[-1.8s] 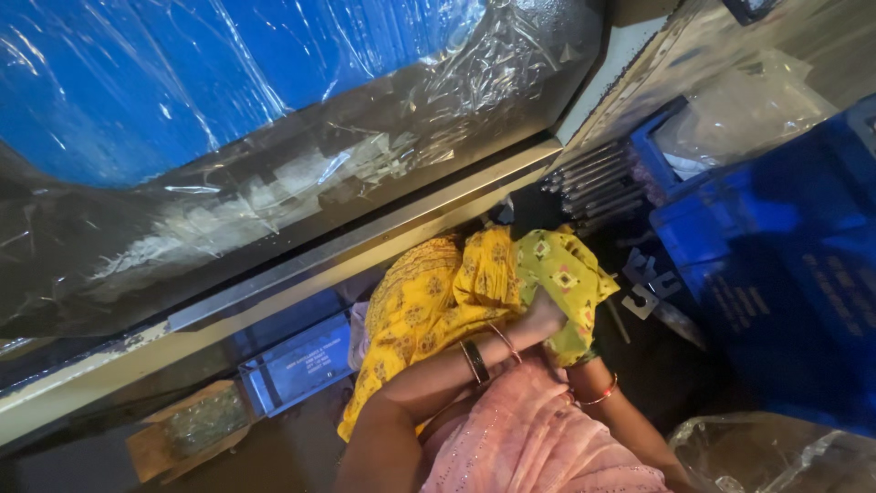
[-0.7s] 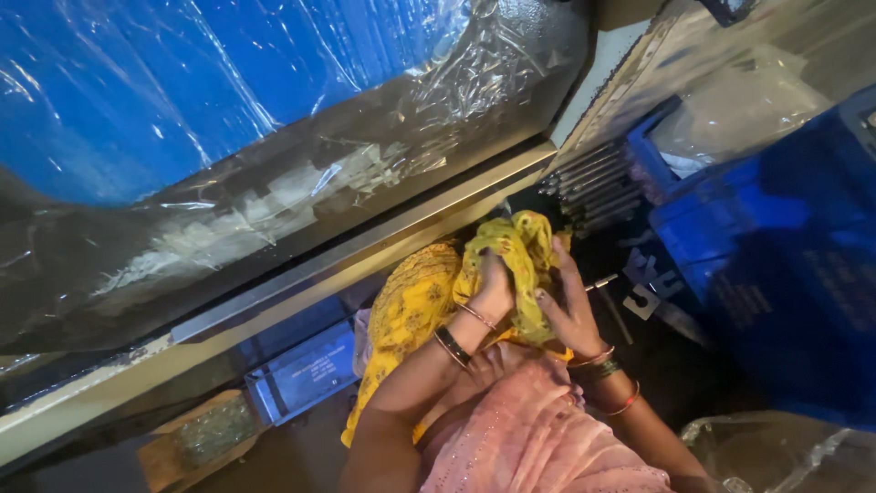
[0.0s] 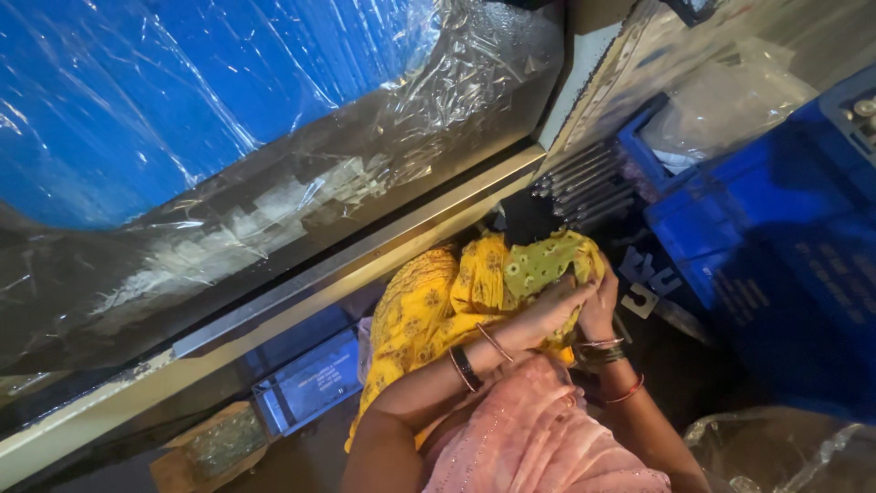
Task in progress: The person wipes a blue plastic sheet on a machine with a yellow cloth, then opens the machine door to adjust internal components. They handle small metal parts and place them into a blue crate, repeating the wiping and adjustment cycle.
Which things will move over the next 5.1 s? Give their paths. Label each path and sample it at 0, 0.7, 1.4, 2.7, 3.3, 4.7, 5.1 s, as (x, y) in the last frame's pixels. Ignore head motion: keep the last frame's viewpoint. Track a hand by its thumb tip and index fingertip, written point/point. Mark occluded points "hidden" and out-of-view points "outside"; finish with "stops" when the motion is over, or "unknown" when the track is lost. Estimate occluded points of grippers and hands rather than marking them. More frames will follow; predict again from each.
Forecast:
yellow-green patterned cloth: (552, 274) outside outside (809, 311) stops
sliding machine door with blue window: (253, 157) (253, 157) (159, 175) outside outside stops
T-shaped steel shaft: (623, 329) (623, 329) (623, 329) (623, 329) (623, 329) hidden (538, 314)
T-shaped steel shaft: hidden hidden hidden hidden outside (452, 246) (476, 298)
left hand: (593, 287)/(599, 289) outside outside outside outside (431, 265)/(436, 255) (528, 326)/(535, 318)
right hand: (574, 270)/(579, 251) outside outside outside outside/(814, 32) (550, 376)/(542, 350) (591, 358)/(606, 327)

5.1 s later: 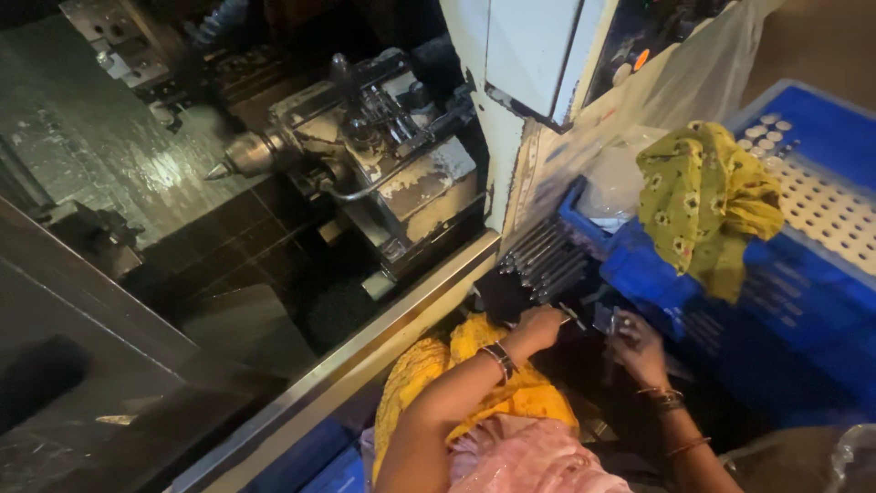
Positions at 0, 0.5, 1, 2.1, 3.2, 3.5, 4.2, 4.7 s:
T-shaped steel shaft: (564, 316) (455, 246) (219, 212) (180, 207) (174, 205) (172, 205) (172, 201) (175, 196)
T-shaped steel shaft: (521, 291) (547, 333) stops
left hand: (559, 327)/(563, 321) (449, 267)/(460, 266) (247, 187)/(236, 187) (191, 171)/(178, 175) (174, 164)/(177, 160) (175, 163)/(169, 157) (176, 164)/(172, 151) (166, 251)/(135, 227)
right hand: (611, 334)/(615, 309) (617, 154)/(598, 146) (662, 88)/(655, 100) (666, 77)/(669, 90) (684, 95)/(681, 107) (679, 93)/(671, 108) (704, 81)/(658, 101) (686, 84)/(661, 107)

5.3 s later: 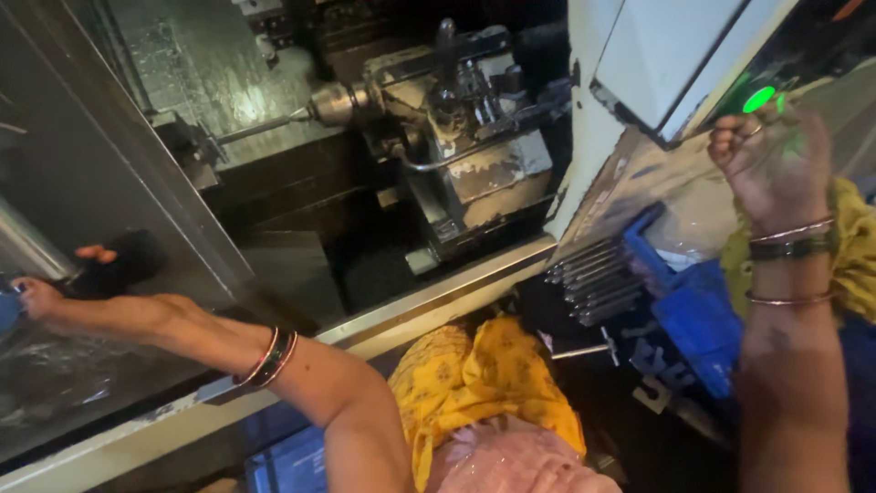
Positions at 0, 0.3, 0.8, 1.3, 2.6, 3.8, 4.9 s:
sliding machine door with blue window: (75, 260) (125, 226) (261, 164) (299, 135) (304, 161) (306, 144) (295, 151)
T-shaped steel shaft: (583, 351) (583, 351) (583, 351) (583, 351) (584, 349) (624, 321) (624, 321)
left hand: (31, 304)/(28, 273) (138, 253)/(158, 222) (461, 150)/(449, 142) (595, 130)/(569, 76) (574, 359)/(582, 364) (599, 94)/(578, 85) (533, 86)/(524, 98)
right hand: (794, 110)/(768, 128) (802, 97)/(769, 126) (804, 93)/(766, 119) (761, 89)/(756, 99) (601, 347)/(598, 340) (751, 169)/(725, 167) outside

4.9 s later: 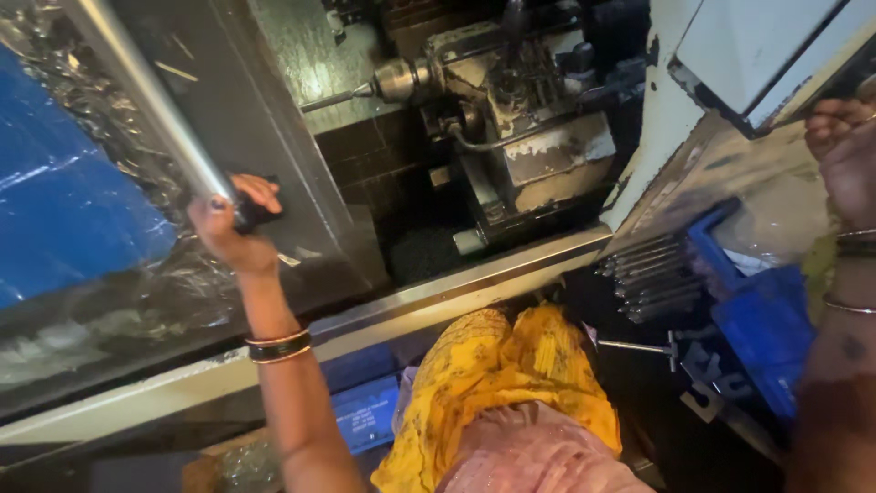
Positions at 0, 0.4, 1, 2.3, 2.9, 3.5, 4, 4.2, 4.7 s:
sliding machine door with blue window: (137, 205) (210, 135) (324, 70) (380, 145) stops
T-shaped steel shaft: (637, 346) (637, 346) (637, 346) (725, 396) (682, 397) (639, 378) (617, 354) (618, 358) (606, 360)
flat C-shaped metal gauge: (702, 401) (702, 401) (702, 401) (702, 401) (655, 381) (615, 363) (606, 358) (605, 360) (595, 361)
left hand: (219, 204)/(257, 198) (371, 112)/(379, 113) outside (616, 382)/(608, 394) (608, 356)/(614, 369) (607, 362)/(615, 371) (601, 356)/(609, 366) (604, 358)/(607, 370) (599, 355)/(606, 362)
right hand: outside/(860, 117) (854, 51)/(828, 74) (727, 181)/(714, 177) (749, 364)/(742, 358) (659, 405)/(675, 398) (637, 365)/(632, 355) (586, 371)/(621, 330) (591, 371)/(619, 333) (581, 373)/(600, 342)

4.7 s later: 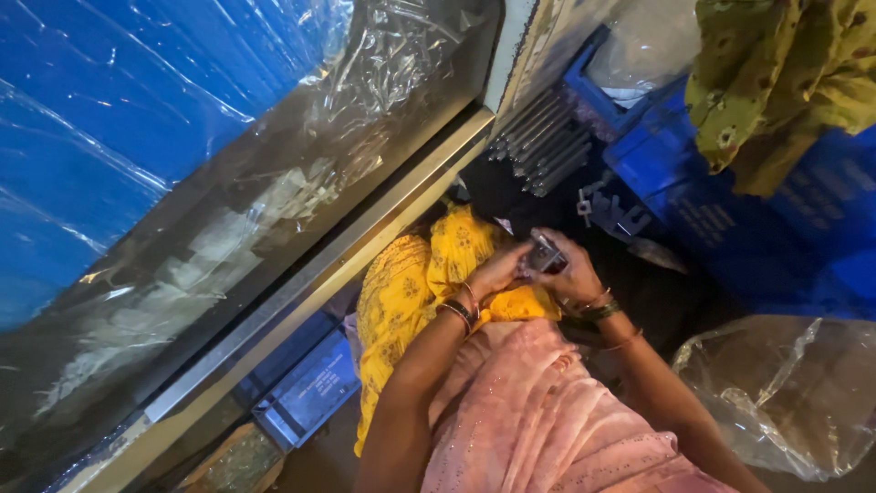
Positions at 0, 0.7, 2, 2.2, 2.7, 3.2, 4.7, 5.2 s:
T-shaped steel shaft: (549, 251) (593, 232) (566, 238) (540, 248) (543, 258) (640, 212) (575, 226) (573, 223)
flat C-shaped metal gauge: (541, 257) (517, 247) (510, 273) (508, 276) (511, 273) (509, 274) (511, 277) (515, 280)
notched square metal gauge: (605, 210) hidden (538, 244) (535, 245) (527, 258) (519, 250) hidden hidden
slotted metal plate gauge: (634, 219) (634, 219) (634, 219) (634, 219) (634, 219) hidden (535, 242) (542, 253)
left hand: (538, 245)/(545, 247) (515, 216)/(525, 229) (531, 243)/(538, 240) (529, 242)/(540, 247) (531, 233)/(546, 242) (513, 219)/(539, 238) (529, 241)/(537, 236) (540, 251)/(541, 245)
right hand: (532, 273)/(538, 235) (594, 233)/(591, 232) (538, 268)/(557, 229) (524, 269)/(537, 234) (539, 262)/(544, 263) (620, 221)/(635, 207) (568, 220)/(562, 212) (548, 220)/(551, 220)

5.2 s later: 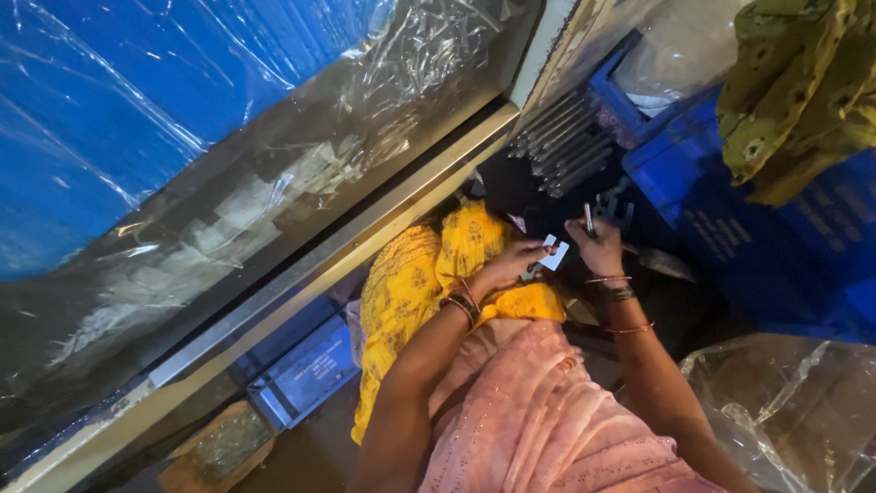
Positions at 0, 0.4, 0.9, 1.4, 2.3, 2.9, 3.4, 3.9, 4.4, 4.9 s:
T-shaped steel shaft: (590, 223) (556, 243) (550, 243) (548, 246) (604, 242) (636, 196) (650, 201) (588, 229) (599, 256) (572, 233)
slotted metal plate gauge: (553, 253) (547, 247) (541, 246) (531, 253) (535, 250) (535, 247) (529, 254) hidden hidden hidden
double-notched metal gauge: (619, 214) (619, 214) (619, 214) (619, 214) (619, 214) (619, 223) (619, 231) (540, 230) (543, 240) (533, 248)
left hand: (553, 250)/(553, 244) (541, 242)/(552, 245) (548, 271)/(551, 230) (533, 228)/(544, 236) (533, 227)/(540, 238) (524, 215)/(550, 238) (531, 235)/(544, 230) (533, 232)/(542, 233) (530, 229)/(541, 239) (527, 224)/(535, 242)
right hand: (564, 219)/(567, 220) (534, 267)/(551, 232) (533, 251)/(549, 241) (538, 259)/(541, 248) (577, 225)/(585, 249) (599, 204)/(627, 199) (614, 202)/(632, 195) (576, 222)/(579, 222) (609, 264)/(614, 252) (583, 243)/(576, 234)

